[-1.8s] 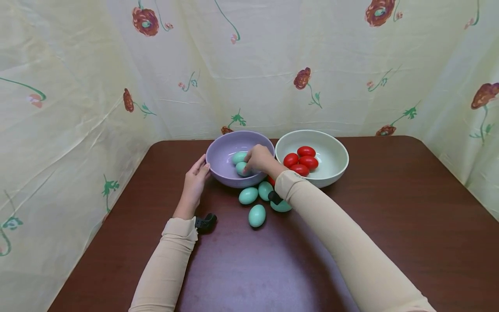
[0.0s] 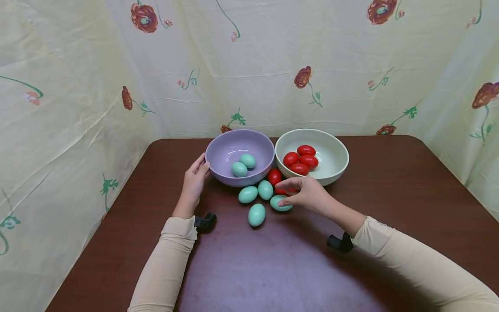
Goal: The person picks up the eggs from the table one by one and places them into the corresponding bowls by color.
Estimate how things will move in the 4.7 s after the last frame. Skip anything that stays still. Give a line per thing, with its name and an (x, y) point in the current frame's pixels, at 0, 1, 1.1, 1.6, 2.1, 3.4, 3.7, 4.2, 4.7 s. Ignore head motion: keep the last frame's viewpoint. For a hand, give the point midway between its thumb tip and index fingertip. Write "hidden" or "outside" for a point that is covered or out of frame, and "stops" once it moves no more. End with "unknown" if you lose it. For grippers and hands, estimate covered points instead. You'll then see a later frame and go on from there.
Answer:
mint green egg: (281, 203) (280, 204) (279, 204) (278, 208) (275, 203) (251, 162) (248, 159) stops
right hand: (277, 195) (279, 202) (278, 203) (275, 208) (274, 203) (248, 160) (245, 157) (244, 157) (241, 159)

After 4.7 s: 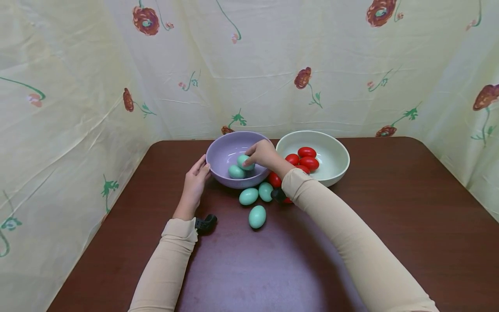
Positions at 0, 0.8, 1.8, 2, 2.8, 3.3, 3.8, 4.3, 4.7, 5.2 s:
right hand: (242, 160) (242, 165) (245, 158) (248, 165) (256, 200) (256, 208) (255, 211) (254, 215) stops

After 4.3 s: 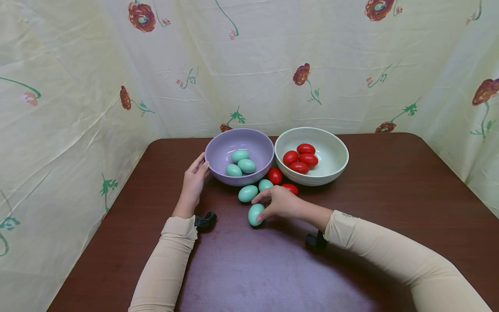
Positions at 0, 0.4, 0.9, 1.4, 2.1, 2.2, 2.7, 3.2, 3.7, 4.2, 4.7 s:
mint green egg: (256, 215) (256, 216) (255, 216) (254, 214) (251, 187) (250, 183) (247, 166) (249, 163) (249, 165) (248, 167) (244, 170)
right hand: (253, 213) (252, 214) (252, 216) (251, 213) (248, 185) (246, 181) (244, 163) stops

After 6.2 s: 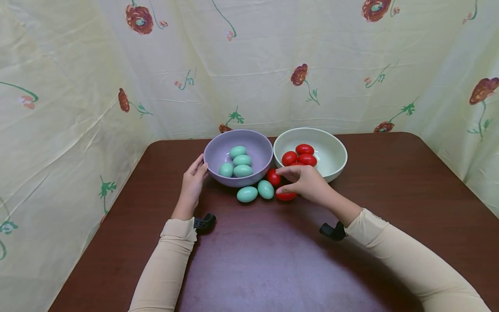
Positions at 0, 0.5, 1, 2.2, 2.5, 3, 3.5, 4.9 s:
red egg: (286, 193) (286, 193) (286, 193) (286, 189) (289, 181) (305, 164) (317, 151) (320, 146)
right hand: (276, 182) (279, 192) (281, 194) (284, 188) (287, 178) (302, 159) (315, 145) (318, 142)

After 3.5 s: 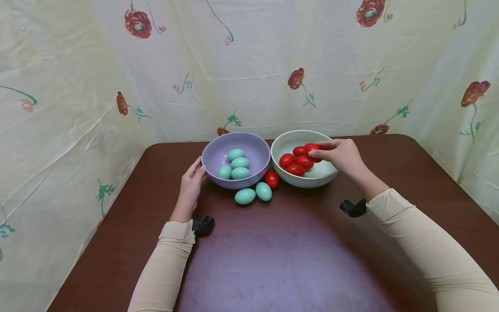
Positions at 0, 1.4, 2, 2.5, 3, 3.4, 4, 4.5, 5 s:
right hand: (312, 147) (315, 144) (312, 148) (309, 150) (308, 151) (304, 140) (280, 163) (269, 175) (262, 183)

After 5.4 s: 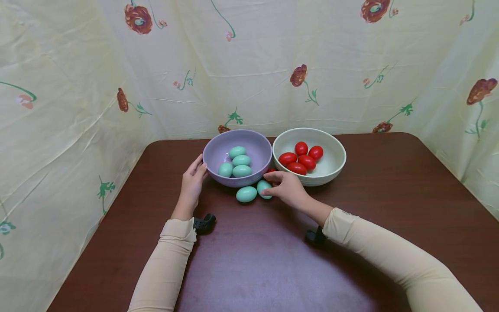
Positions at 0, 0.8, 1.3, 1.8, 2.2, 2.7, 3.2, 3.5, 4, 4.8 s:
mint green egg: (264, 190) (262, 193) (263, 191) (263, 182) (259, 173) (253, 161) (245, 156) (242, 156) (236, 154) (234, 157)
right hand: (261, 184) (259, 191) (260, 189) (261, 180) (257, 171) (250, 159) (242, 154) (239, 153) (233, 152) (230, 156)

